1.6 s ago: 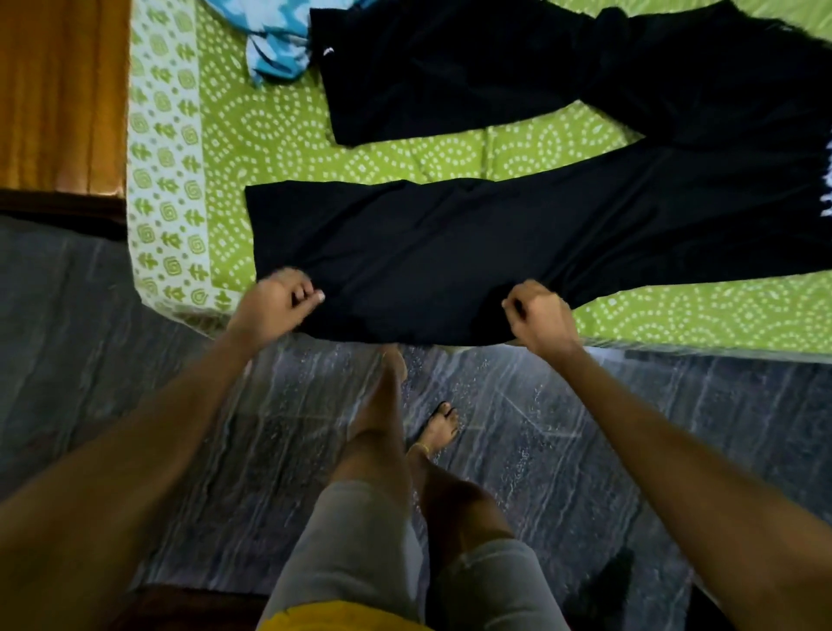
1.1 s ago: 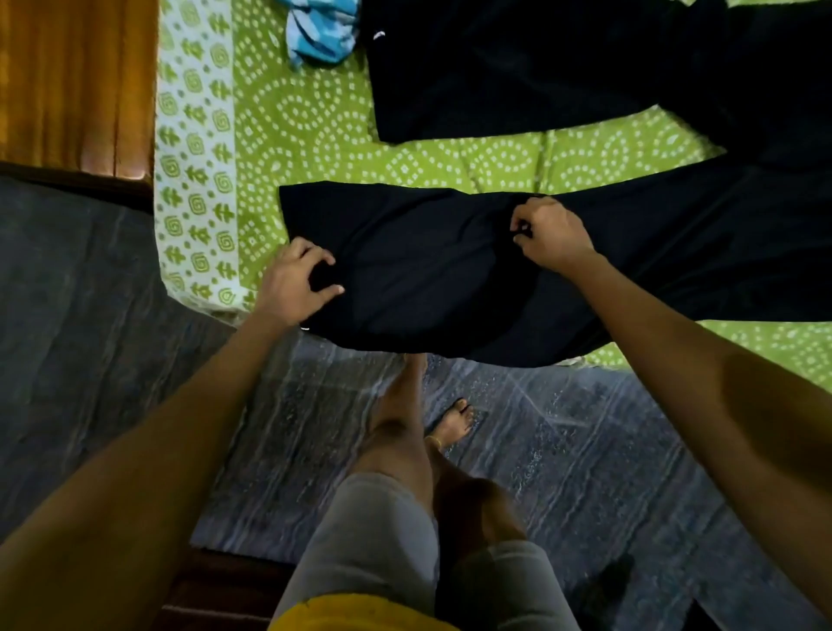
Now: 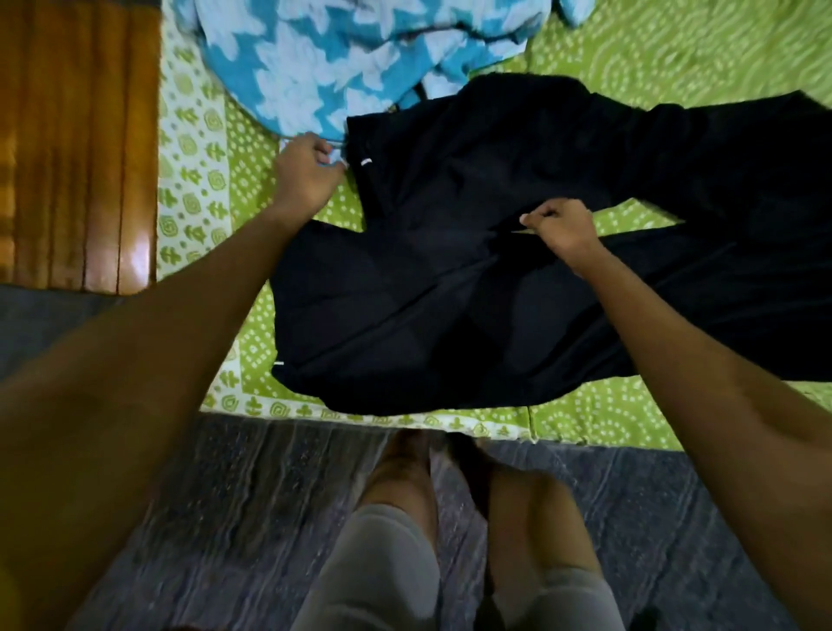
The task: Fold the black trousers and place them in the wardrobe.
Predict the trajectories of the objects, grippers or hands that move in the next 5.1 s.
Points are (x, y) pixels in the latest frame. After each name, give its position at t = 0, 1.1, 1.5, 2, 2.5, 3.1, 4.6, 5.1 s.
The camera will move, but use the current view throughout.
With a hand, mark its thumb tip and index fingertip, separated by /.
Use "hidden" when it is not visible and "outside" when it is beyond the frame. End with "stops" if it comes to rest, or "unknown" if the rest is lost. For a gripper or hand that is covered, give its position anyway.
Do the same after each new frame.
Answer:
black trousers: (637, 254) (609, 231) (608, 221) (631, 99) (627, 146) (618, 147) (553, 171) (558, 126)
blue and white patterned garment: (358, 46) outside outside stops
left hand: (340, 161)/(331, 153) outside (381, 142)/(376, 140) (328, 46)/(340, 81) (285, 110)/(269, 90) outside (288, 185)/(276, 208) (243, 76)/(255, 87)
right hand: (521, 214)/(526, 221) outside (478, 136)/(476, 128) (403, 126)/(411, 96) (438, 180)/(447, 122) outside (373, 33)/(382, 35) (432, 35)/(433, 17)

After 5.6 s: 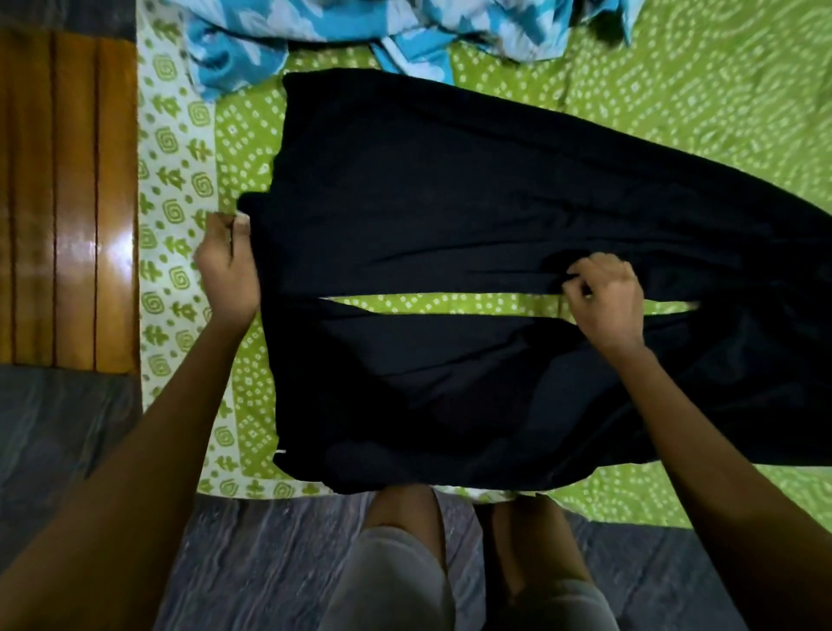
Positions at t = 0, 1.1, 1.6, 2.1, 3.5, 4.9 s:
black trousers: (585, 247) (585, 292) (560, 308) (571, 315) (613, 294) (599, 287)
left hand: (240, 217)/(252, 230) (288, 77)/(270, 77) (394, 263)/(368, 217) (641, 239)/(654, 192) (423, 184)/(412, 153) (307, 136)/(302, 135)
right hand: (579, 281)/(572, 282) (451, 229)/(470, 183) (566, 298)/(597, 265) (743, 271)/(747, 257) (525, 195)/(529, 158) (487, 147)/(485, 149)

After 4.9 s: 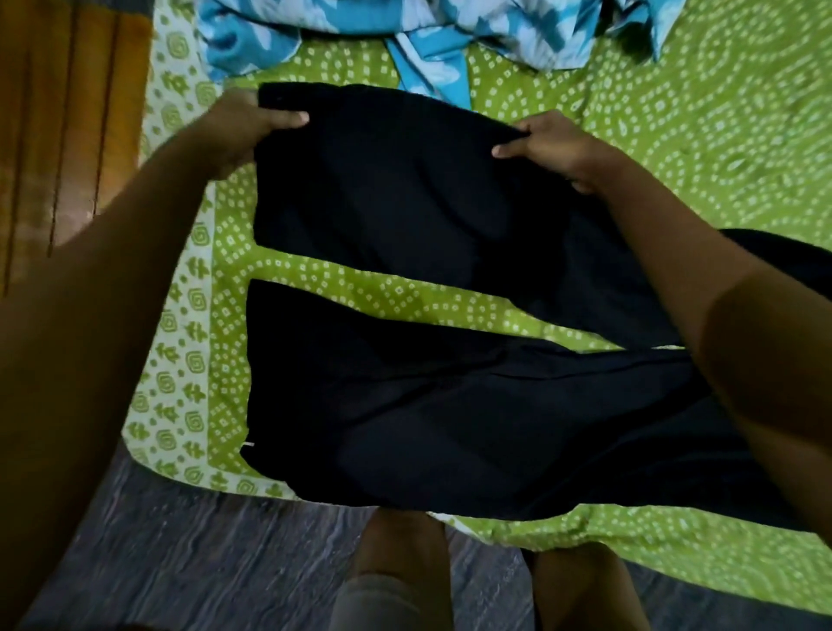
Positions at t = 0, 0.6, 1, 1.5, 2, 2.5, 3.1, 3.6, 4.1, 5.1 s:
black trousers: (598, 312) (599, 303) (612, 318) (593, 369) (604, 327) (615, 383) (575, 430) (597, 431) (583, 406) (636, 426)
left hand: (308, 125)/(303, 123) (291, 192)/(294, 190) (264, 227)/(260, 248) (353, 208)/(343, 175) (426, 169)/(438, 124) (320, 156)/(336, 127) (289, 475)/(306, 454) (360, 501)/(349, 480) (742, 503)/(750, 453) (797, 528)/(806, 451)
right hand: (492, 153)/(492, 156) (493, 275)/(483, 277) (514, 279)/(515, 280) (610, 299)/(599, 316) (712, 263)/(741, 208) outside/(826, 225) (742, 499)/(732, 472) (730, 503)/(726, 475) outside outside

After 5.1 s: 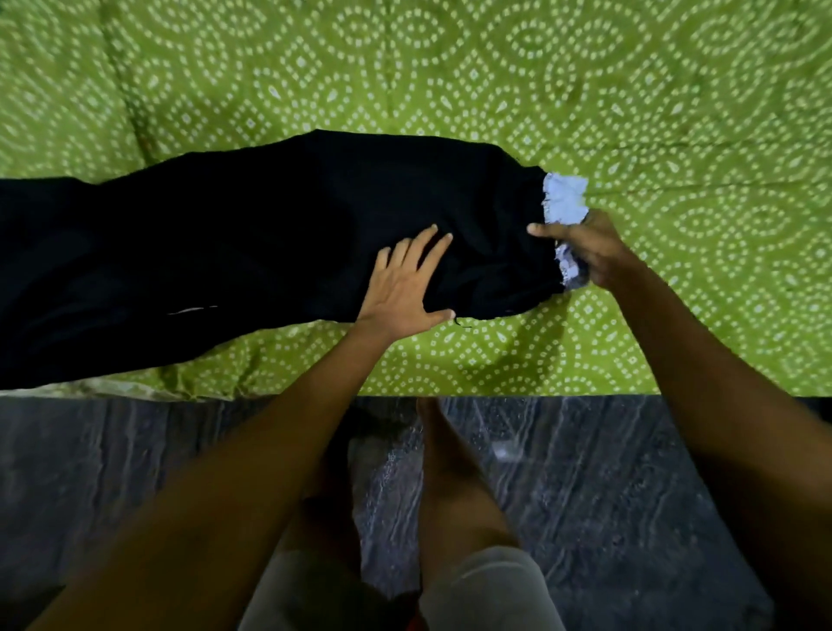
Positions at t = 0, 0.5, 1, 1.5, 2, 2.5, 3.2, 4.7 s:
black trousers: (247, 241) (322, 224) (288, 229) (209, 247) (253, 230) (190, 233) (166, 230) (226, 256)
left hand: (454, 314)/(443, 234) (406, 289)/(383, 231) (151, 328)/(128, 284) (23, 377)/(40, 369) outside outside outside outside
right hand: (526, 231)/(538, 228) (614, 165)/(666, 122) (239, 319)/(234, 286) (145, 354)/(174, 343) (78, 184)/(103, 165) outside/(48, 176) outside/(2, 109) (228, 258)/(244, 235)

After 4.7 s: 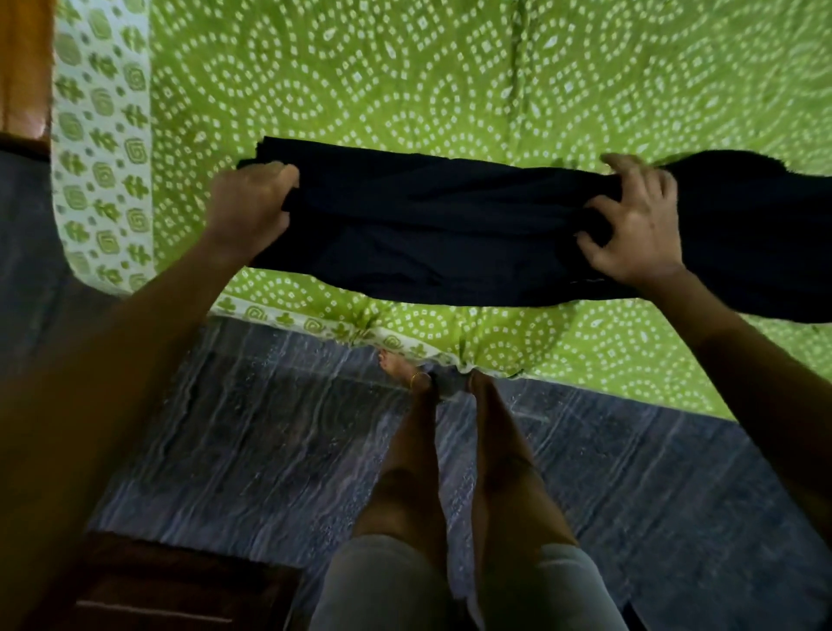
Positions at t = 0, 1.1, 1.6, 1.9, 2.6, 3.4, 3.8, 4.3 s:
black trousers: (585, 234) (592, 226) (585, 244) (578, 237) (585, 245) (697, 248) (735, 246) (742, 245)
left hand: (267, 206)/(279, 185) (277, 173)/(270, 160) (314, 220)/(296, 221) (427, 185)/(421, 162) (303, 200)/(250, 187) (500, 190)/(495, 173) (530, 196)/(515, 193) (541, 163)/(502, 179)
right hand: (582, 237)/(596, 217) (652, 218)/(650, 205) (600, 240)/(618, 254) (444, 173)/(438, 147) (455, 252)/(488, 198) (595, 264)/(590, 249) (676, 262)/(716, 270) (609, 235)/(646, 204)

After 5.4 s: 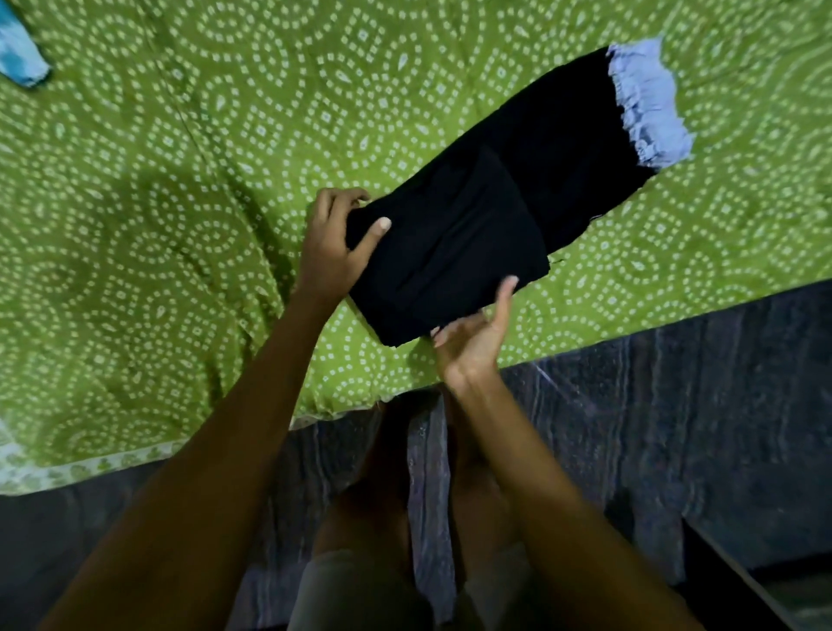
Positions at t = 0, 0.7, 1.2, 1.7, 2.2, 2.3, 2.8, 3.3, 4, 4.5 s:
black trousers: (514, 195) (505, 196) (501, 188) (507, 189) (411, 226) (439, 209) (443, 223) (451, 219) (433, 243) (443, 246)
left hand: (384, 216)/(366, 205) (432, 265)/(396, 251) (412, 246)/(411, 229) (384, 266)/(364, 276) (404, 194)/(415, 199) (432, 206)/(439, 200) (404, 244)/(390, 211) (393, 179)/(382, 190) (438, 241)/(416, 193) (429, 232)/(378, 210)
right hand: (501, 273)/(443, 273) (445, 259)/(445, 262) (482, 232)/(500, 221) (469, 196)/(502, 150) (435, 269)/(401, 273) (498, 237)/(450, 242) (437, 288)/(441, 285) (453, 249)/(468, 251) (446, 232)/(501, 204) (453, 242)/(468, 244)

